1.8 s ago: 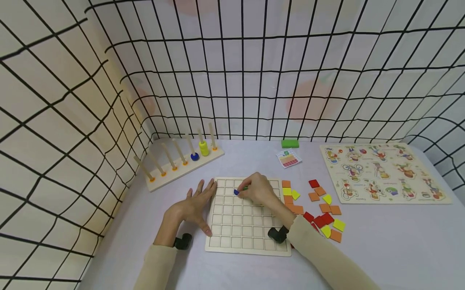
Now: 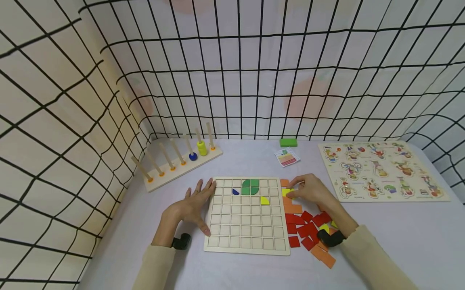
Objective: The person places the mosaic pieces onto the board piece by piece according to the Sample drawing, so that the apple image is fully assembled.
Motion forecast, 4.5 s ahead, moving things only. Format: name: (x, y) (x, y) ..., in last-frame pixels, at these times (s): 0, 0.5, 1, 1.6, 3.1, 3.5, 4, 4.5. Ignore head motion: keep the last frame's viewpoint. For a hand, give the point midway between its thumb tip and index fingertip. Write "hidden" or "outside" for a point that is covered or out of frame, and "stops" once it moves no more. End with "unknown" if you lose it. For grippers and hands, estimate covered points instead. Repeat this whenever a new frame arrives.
yellow square mosaic piece: (286, 193) (290, 190) (291, 190) (284, 187) (255, 199) stops
right hand: (290, 192) (294, 189) (294, 191) (287, 188) (259, 199) (280, 190) (302, 194) (299, 193)

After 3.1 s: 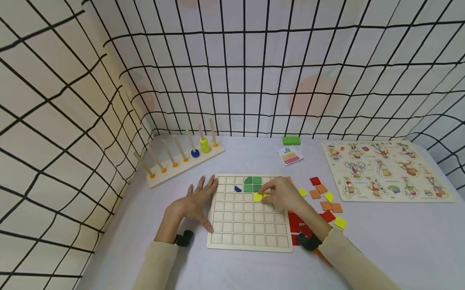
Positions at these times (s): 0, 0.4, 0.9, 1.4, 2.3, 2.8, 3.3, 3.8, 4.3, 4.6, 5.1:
yellow square mosaic piece: (303, 192) (302, 192) (302, 193) (298, 194) (299, 191) (297, 190) (294, 188) (277, 187) (252, 194) stops
right hand: (262, 197) (282, 188) (305, 192) (302, 192) (303, 190) (300, 190) (298, 190) (281, 187) (256, 197) stops

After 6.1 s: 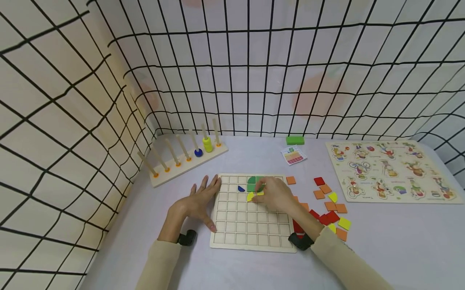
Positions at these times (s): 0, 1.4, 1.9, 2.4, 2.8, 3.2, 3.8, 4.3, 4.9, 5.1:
yellow square mosaic piece: (333, 197) (333, 197) (333, 197) (333, 197) (333, 197) (333, 196) (330, 197) (326, 196) (322, 197) (322, 197)
right hand: (256, 197) (256, 197) (263, 193) (309, 190) (332, 195) (336, 197) (334, 197) (328, 196) (323, 198) (323, 198)

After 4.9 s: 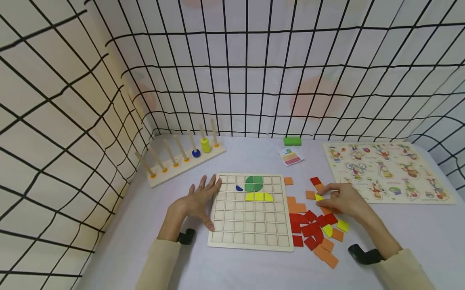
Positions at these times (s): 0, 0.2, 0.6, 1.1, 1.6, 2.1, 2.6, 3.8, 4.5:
yellow square mosaic piece: (319, 197) (319, 198) (283, 192) (243, 196) stops
right hand: (320, 199) (320, 198) (285, 192) (245, 198) (244, 197) (241, 197) (245, 198) (345, 221) (341, 218)

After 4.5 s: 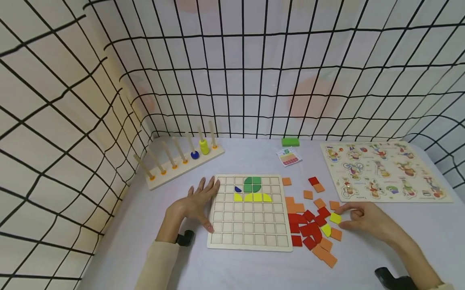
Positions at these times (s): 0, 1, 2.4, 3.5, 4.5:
yellow square mosaic piece: (335, 218) (258, 197) (229, 196) stops
right hand: (339, 217) (262, 197) (233, 196) (330, 222) (332, 229)

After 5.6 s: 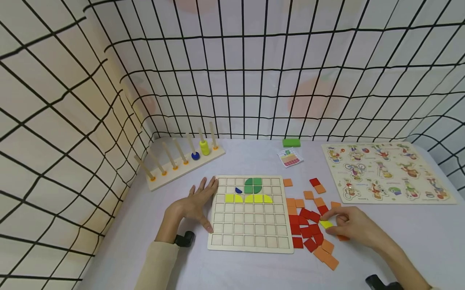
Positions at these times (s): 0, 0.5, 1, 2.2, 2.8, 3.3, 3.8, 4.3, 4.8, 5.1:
yellow quarter-round mosaic piece: (325, 224) (328, 224) (326, 218) (221, 198) stops
right hand: (326, 224) (330, 223) (327, 216) (225, 199) (225, 199) (242, 193) (310, 196) (328, 199) (318, 200) (320, 201)

